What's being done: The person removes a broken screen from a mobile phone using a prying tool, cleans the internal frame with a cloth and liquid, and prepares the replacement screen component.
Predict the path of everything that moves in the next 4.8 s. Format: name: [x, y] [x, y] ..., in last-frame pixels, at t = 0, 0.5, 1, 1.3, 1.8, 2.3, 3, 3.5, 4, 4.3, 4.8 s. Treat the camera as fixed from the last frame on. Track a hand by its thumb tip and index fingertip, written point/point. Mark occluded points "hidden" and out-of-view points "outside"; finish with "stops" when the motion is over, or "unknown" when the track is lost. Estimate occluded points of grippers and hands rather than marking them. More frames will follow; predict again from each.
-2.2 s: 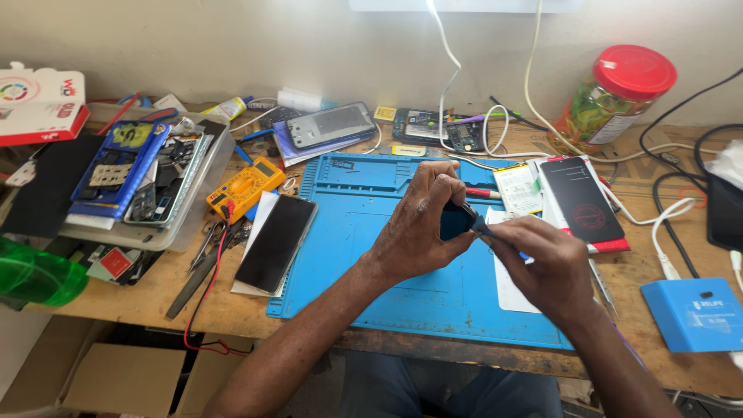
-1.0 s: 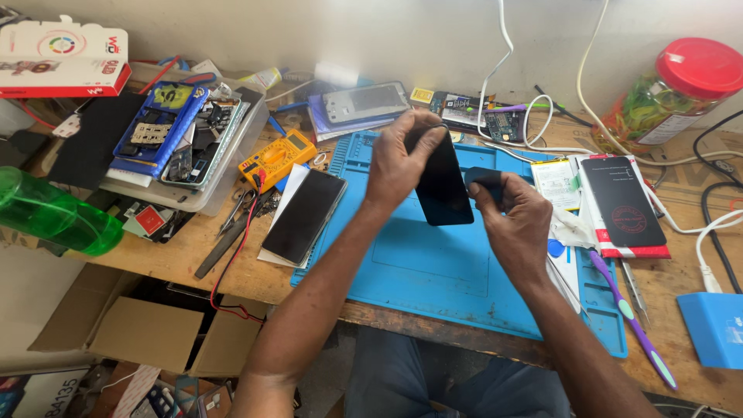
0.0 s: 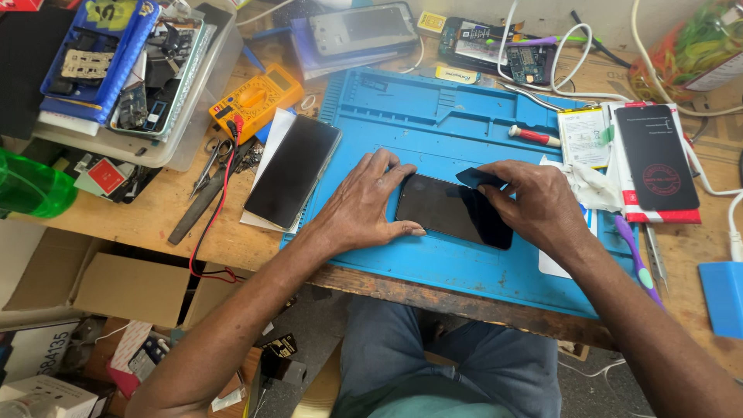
black phone screen panel with silver back: [454, 211] [455, 209] [437, 207] [452, 210] [456, 207] [453, 210] [452, 210] [452, 211] [454, 210] [455, 210] [461, 207]
thin dark prying card: [476, 179] [469, 178] [424, 170] [450, 172] [499, 183] [455, 174] [423, 158] [451, 169] [477, 175] [447, 166] [436, 151]
right hand: [483, 190]/[477, 171] [481, 187]/[475, 171] [442, 179]/[429, 162] [463, 184]/[446, 162] [510, 197]/[494, 174] [468, 187]/[452, 166] [430, 173]/[434, 161] [461, 183]/[465, 174] [487, 191]/[498, 185] [458, 179]/[461, 173] [443, 169]/[449, 161]

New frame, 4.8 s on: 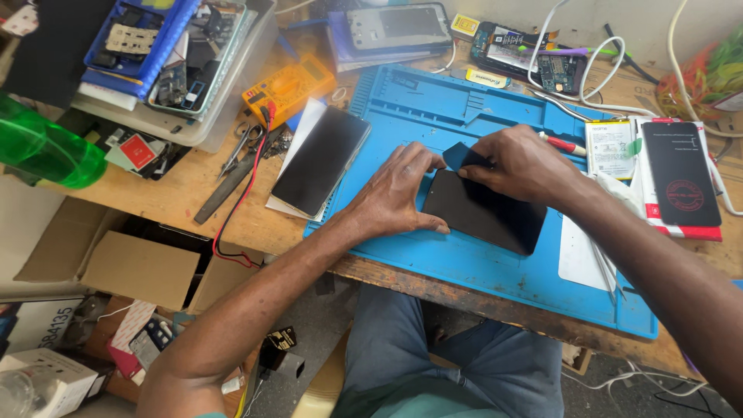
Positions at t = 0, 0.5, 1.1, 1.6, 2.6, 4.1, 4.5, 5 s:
black phone screen panel with silver back: [483, 212] [505, 207] [542, 188] [549, 196] [574, 201] [537, 214] [530, 217] [531, 216]
thin dark prying card: [461, 157] [518, 167] [587, 184] [586, 208] [674, 220] [604, 199] [602, 206] [607, 209]
left hand: [444, 234]/[442, 166] [461, 211]/[495, 154] [531, 177]/[551, 130] [552, 211]/[580, 166] [569, 228]/[587, 151] [529, 239]/[578, 173] [543, 243]/[578, 181] [547, 240]/[583, 183]
right hand: [467, 175]/[473, 168] [513, 182]/[520, 167] [563, 189]/[576, 175] [566, 209]/[577, 198] [649, 225]/[658, 211] [578, 210]/[581, 202] stops

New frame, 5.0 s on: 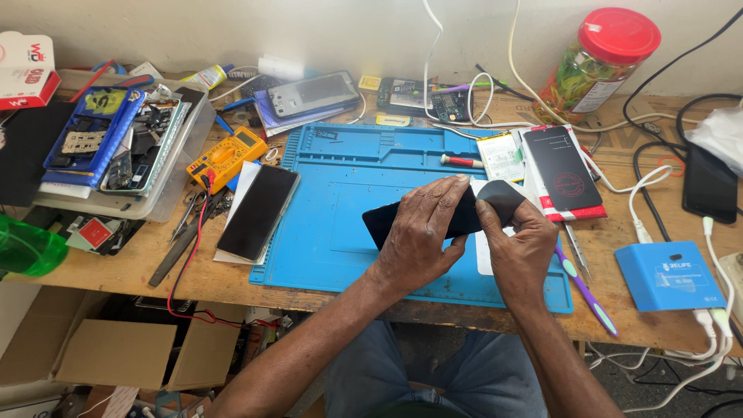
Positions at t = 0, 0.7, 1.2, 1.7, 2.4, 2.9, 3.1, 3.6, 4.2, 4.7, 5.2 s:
black phone screen panel with silver back: [441, 216] [441, 220] [440, 220] [439, 222] [436, 222] [432, 229] [433, 231] [433, 235] [430, 239] [420, 229] [419, 229]
thin dark prying card: [500, 199] [503, 197] [500, 196] [497, 190] [489, 193] [483, 192] [482, 191] [478, 192] [474, 211] [469, 209] [458, 206]
left hand: [465, 235]/[466, 180] [467, 238]/[469, 185] [465, 234]/[470, 186] [460, 236]/[471, 182] [448, 260]/[447, 196] [446, 264]/[442, 201] [444, 266]/[441, 203] [441, 269]/[444, 206] [425, 277]/[445, 224] [399, 255]/[406, 195] [397, 258]/[401, 193]
right hand: [479, 205]/[484, 198] [481, 205]/[484, 198] [481, 203]/[486, 203] [478, 200]/[482, 198] [477, 208]/[475, 214] [470, 206]/[471, 217] [470, 206]/[471, 217] [470, 209]/[473, 218] [473, 227]/[484, 236] [475, 228]/[484, 225] [463, 223]/[469, 221]

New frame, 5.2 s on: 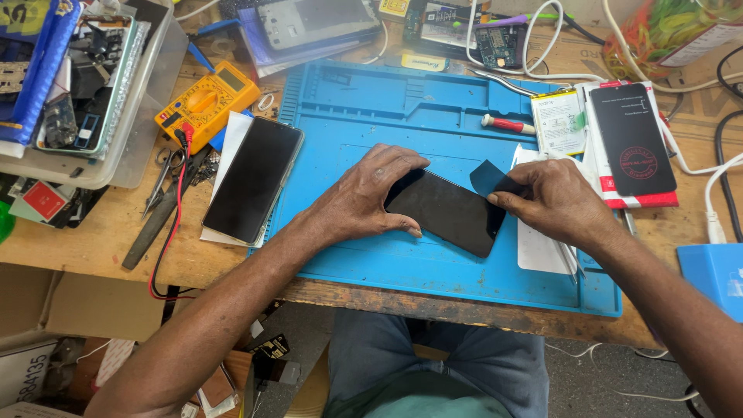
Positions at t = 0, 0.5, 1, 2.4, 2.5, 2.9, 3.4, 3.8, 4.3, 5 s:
black phone screen panel with silver back: [447, 211] [445, 214] [446, 213] [451, 226] [449, 227] [446, 229] [445, 230] [441, 230] [437, 229] [446, 224]
phone frame with silver inner plate: hidden hidden hidden [459, 208] [455, 214] [454, 214] [455, 218] [449, 214] [441, 209] [461, 208]
thin dark prying card: [491, 179] [455, 164] [443, 156] [497, 202] [493, 215] [495, 217] [494, 215] [475, 220] [469, 216] [497, 247]
left hand: [417, 243]/[427, 165] [420, 245]/[430, 144] [421, 246]/[426, 130] [408, 232]/[419, 182] [407, 225]/[431, 191] [431, 247]/[450, 213] [440, 262]/[450, 214] unknown
right hand: [495, 201]/[502, 197] [459, 187]/[469, 182] [434, 174]/[444, 175] [503, 226]/[502, 215] [502, 235]/[502, 221] [498, 236]/[495, 222] [502, 238]/[504, 225] [492, 242]/[499, 233] [482, 234]/[489, 225] [489, 257]/[494, 251]

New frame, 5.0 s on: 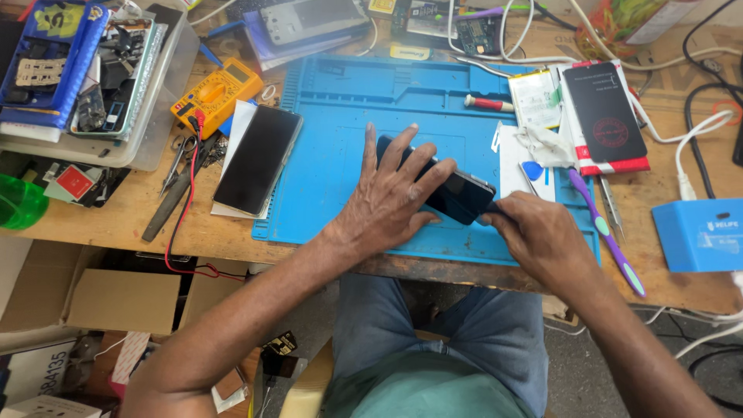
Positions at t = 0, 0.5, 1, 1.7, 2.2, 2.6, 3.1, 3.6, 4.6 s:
black phone screen panel with silver back: [445, 189] [447, 178] [467, 125] [431, 117] [440, 98] [428, 130] [415, 143] [383, 161] [364, 189]
phone frame with silver inner plate: [457, 174] [487, 153] [527, 125] [460, 86] [469, 76] [467, 118] [461, 144] [446, 143] [475, 129]
thin dark prying card: [493, 210] [482, 207] [512, 136] [450, 137] [444, 168] [463, 160] [515, 126] [490, 93] hidden
left hand: [434, 224]/[452, 165] [439, 214]/[452, 143] [475, 167]/[444, 94] [429, 108]/[436, 57] [476, 120]/[451, 55] [457, 144]/[437, 87] [428, 156]/[424, 91] [401, 178]/[385, 110] [315, 195]/[306, 169]
right hand: [486, 219]/[491, 216] [484, 199]/[483, 216] [520, 133]/[522, 150] [450, 136]/[464, 150] [444, 169]/[452, 176] [458, 161]/[463, 159] [513, 134]/[518, 109] [468, 120]/[470, 113] [532, 113]/[526, 107]

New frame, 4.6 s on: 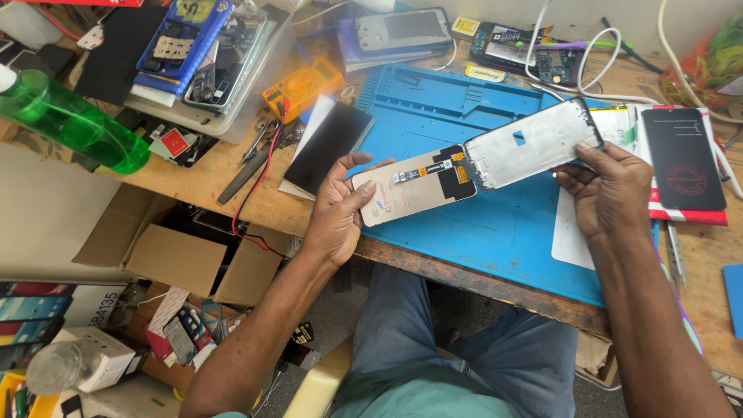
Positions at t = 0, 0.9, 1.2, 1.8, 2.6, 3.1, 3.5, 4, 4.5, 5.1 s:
black phone screen panel with silver back: [414, 186] [451, 175] [468, 182] [412, 66] [416, 73] [415, 99] [395, 100] [391, 115] stops
phone frame with silver inner plate: [532, 143] [502, 204] [502, 204] [502, 204] [502, 204] [502, 204] [502, 204] [497, 211] [488, 218] [488, 218]
thin dark prying card: hidden [530, 161] [535, 151] [543, 132] [563, 113] [567, 115] [579, 112] [561, 187] stops
left hand: [370, 182]/[367, 158] [469, 111]/[459, 96] [490, 73]/[484, 70] [386, 86]/[385, 66] [398, 104]/[396, 80] [396, 121]/[400, 107] [377, 104]/[378, 75] [474, 226]/[476, 180] [481, 299]/[478, 246] [341, 375]/[331, 362]
right hand: [589, 145]/[584, 139] [518, 182]/[523, 167] [490, 179]/[484, 173] [527, 141]/[523, 138] [544, 135]/[544, 121] [551, 136]/[546, 123] [563, 135]/[561, 118] [527, 236]/[549, 192] [540, 213]/[539, 182] outside

